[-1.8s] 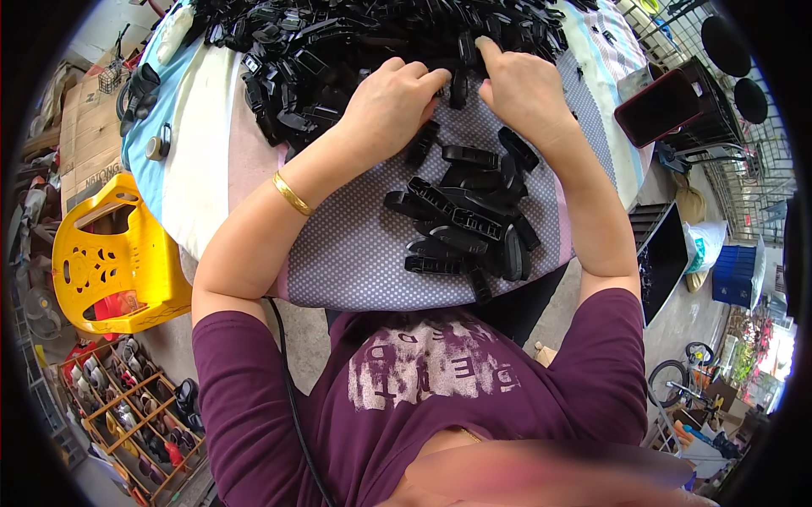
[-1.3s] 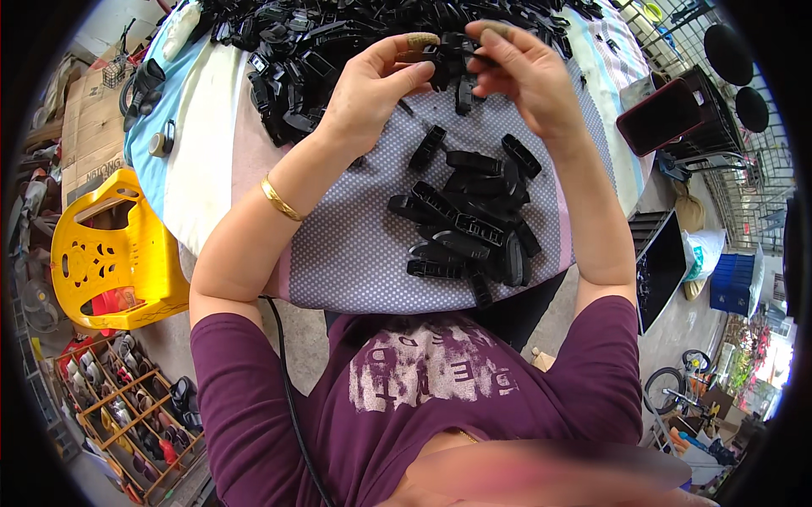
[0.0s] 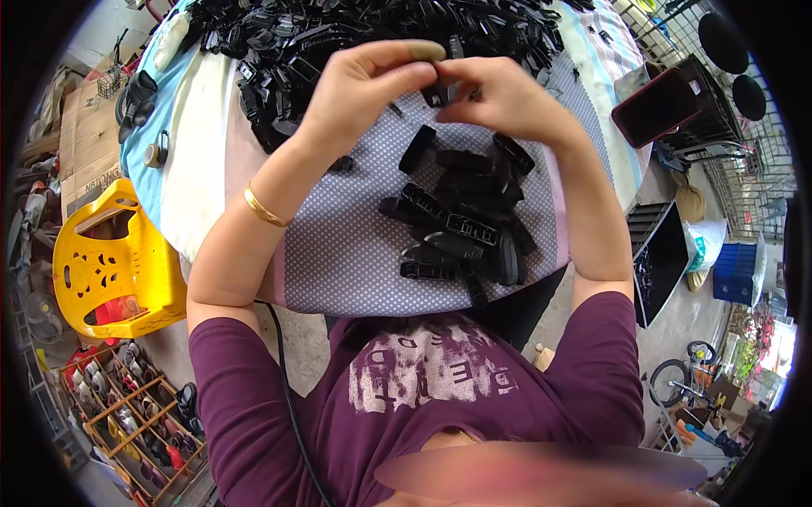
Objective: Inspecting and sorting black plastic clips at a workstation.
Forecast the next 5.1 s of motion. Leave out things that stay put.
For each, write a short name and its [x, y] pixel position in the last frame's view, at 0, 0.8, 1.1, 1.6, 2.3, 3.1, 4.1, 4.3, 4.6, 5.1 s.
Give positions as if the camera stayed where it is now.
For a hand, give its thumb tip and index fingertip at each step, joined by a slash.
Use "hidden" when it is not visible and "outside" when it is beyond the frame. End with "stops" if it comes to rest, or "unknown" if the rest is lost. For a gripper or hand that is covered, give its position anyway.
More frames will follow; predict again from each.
black plastic clip: [435, 89] [482, 163] [482, 163] [482, 163] hidden hidden hidden hidden hidden hidden
black plastic clip: hidden [435, 73] [423, 55] [432, 47] [429, 60] [436, 66] [461, 168] stops
black plastic clip: hidden hidden hidden hidden hidden hidden hidden [478, 96] [423, 72] [425, 51]
left hand: [431, 81]/[443, 51] [429, 92]/[436, 56] [418, 70]/[414, 31] [407, 53]/[412, 29] [414, 57]/[413, 22] [426, 64]/[439, 39] [481, 99]/[481, 72] [466, 104]/[476, 87] [427, 78]/[439, 61] [410, 59]/[418, 33]
right hand: [450, 101]/[436, 78] [500, 24]/[506, 5] [442, 71]/[432, 35] [440, 67]/[441, 33] [428, 81]/[432, 50] [423, 91]/[432, 68] [527, 9]/[530, 3] [523, 10]/outside outside [444, 44]/[440, 16]

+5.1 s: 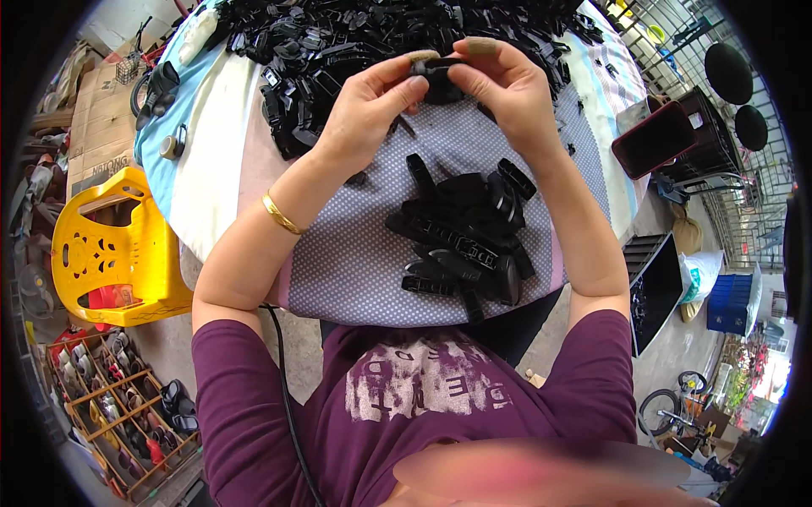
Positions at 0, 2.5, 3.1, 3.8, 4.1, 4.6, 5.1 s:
black plastic clip: [438, 79] [470, 173] hidden hidden hidden hidden hidden
black plastic clip: hidden [431, 83] [436, 91] [462, 170] [451, 164] stops
left hand: [423, 85]/[432, 61] [421, 90]/[423, 69] [416, 80]/[429, 60] [468, 182]/[482, 154] [463, 136]/[474, 110] [444, 117]/[463, 96] [424, 115]/[453, 76]
right hand: [455, 73]/[453, 46] [452, 78]/[436, 64] [429, 110]/[432, 91] [552, 67]/[554, 58] [514, 50]/[511, 38] [517, 41]/[526, 39] [526, 25]/[520, 4]

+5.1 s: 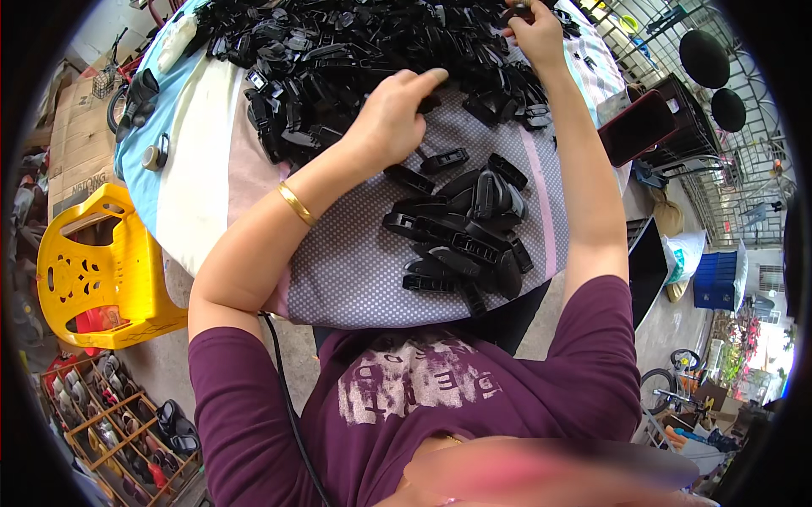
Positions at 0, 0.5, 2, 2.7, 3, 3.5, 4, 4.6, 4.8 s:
black plastic clip: [428, 103] [431, 81] [434, 85] [453, 163] hidden hidden hidden hidden hidden
black plastic clip: hidden hidden hidden hidden [481, 73] [430, 78] [441, 85] [439, 86] [431, 80]
left hand: [414, 113]/[443, 74] [410, 72]/[412, 52] [420, 81]/[432, 59] [458, 180]/[481, 145] [465, 148]/[470, 140] [420, 83]/[427, 70] [436, 102]/[438, 70] [424, 92]/[427, 63] [428, 89]/[429, 63]
right hand: [511, 22]/[505, 2] [438, 91]/[431, 63] [426, 112]/[425, 79] [537, 41]/[542, 35] [477, 77]/[486, 61] [432, 93]/[433, 82] [475, 77]/[462, 55] [451, 88]/[435, 76] [440, 93]/[440, 79]

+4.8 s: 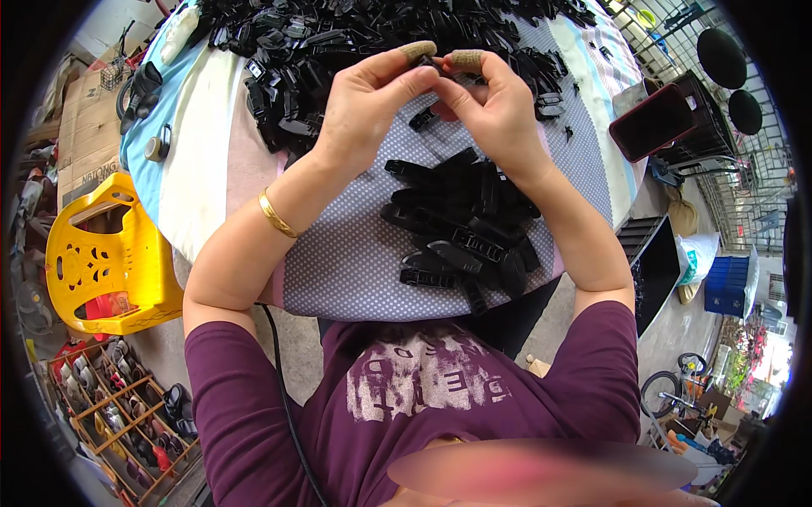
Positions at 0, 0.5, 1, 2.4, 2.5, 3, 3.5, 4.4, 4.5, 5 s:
black plastic clip: [430, 66] [439, 84] [433, 67] [456, 141] [464, 161] [453, 170] hidden hidden hidden hidden
black plastic clip: hidden hidden hidden [507, 60] [514, 57] [452, 74] [439, 81] [430, 70] [430, 74] [434, 81]
left hand: [425, 75]/[427, 49] [419, 75]/[436, 55] [438, 84]/[448, 50] [465, 149]/[462, 121] [473, 168]/[471, 137] [440, 106]/[439, 90] [429, 76]/[436, 65] [408, 59]/[424, 45] [404, 56]/[423, 42] [415, 66]/[433, 48]
right hand: [438, 79]/[439, 65] [421, 109]/[429, 79] [421, 106]/[410, 79] [495, 60]/[508, 46] [502, 63]/[511, 41] [461, 94]/[464, 68] [483, 49]/[468, 38] [429, 85]/[445, 64] [422, 93]/[436, 70] [419, 109]/[421, 88]

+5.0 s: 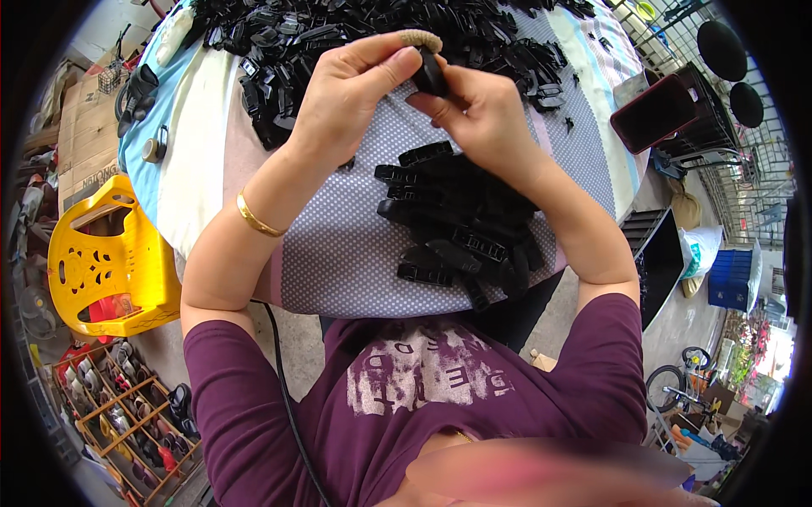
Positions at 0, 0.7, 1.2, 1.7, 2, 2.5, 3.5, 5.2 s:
black plastic clip: hidden hidden [415, 64] [428, 75] [419, 64] [423, 59] hidden hidden
black plastic clip: hidden hidden hidden hidden hidden hidden [438, 87] [416, 62]
left hand: [408, 57]/[426, 39] [478, 170]/[491, 133] [404, 66]/[408, 60] [415, 69]/[427, 58] [405, 65]/[413, 41] [407, 64]/[414, 41] [448, 108]/[442, 34] [408, 66]/[407, 41]
right hand: [414, 101]/[416, 80] [520, 63]/[515, 44] [429, 82]/[428, 63] [503, 55]/[508, 41] [451, 61]/[428, 45] [435, 69]/[427, 50] [533, 92]/[545, 73] [431, 57]/[416, 53]

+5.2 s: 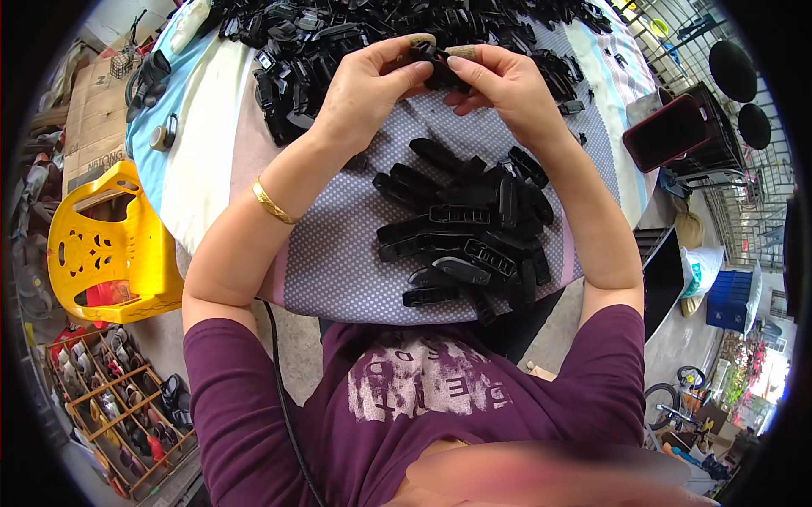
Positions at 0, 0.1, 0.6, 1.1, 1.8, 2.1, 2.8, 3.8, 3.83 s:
black plastic clip: [438, 67] [440, 66] [437, 59] [444, 67] [420, 161] [432, 171] stops
left hand: [430, 71]/[430, 45] [425, 66]/[425, 43] [425, 60]/[428, 41] [426, 57]/[440, 40] [359, 163]/[367, 87] [416, 102]/[417, 44] [411, 73]/[414, 51] [426, 71]/[422, 49] [427, 68]/[426, 45]
right hand: [454, 64]/[438, 58] [453, 62]/[437, 57] [437, 71]/[443, 56] [434, 94]/[438, 84] [439, 169]/[414, 150] [462, 166]/[439, 140] [443, 23]/[456, 20] [446, 61]/[443, 34] [448, 60]/[446, 33]

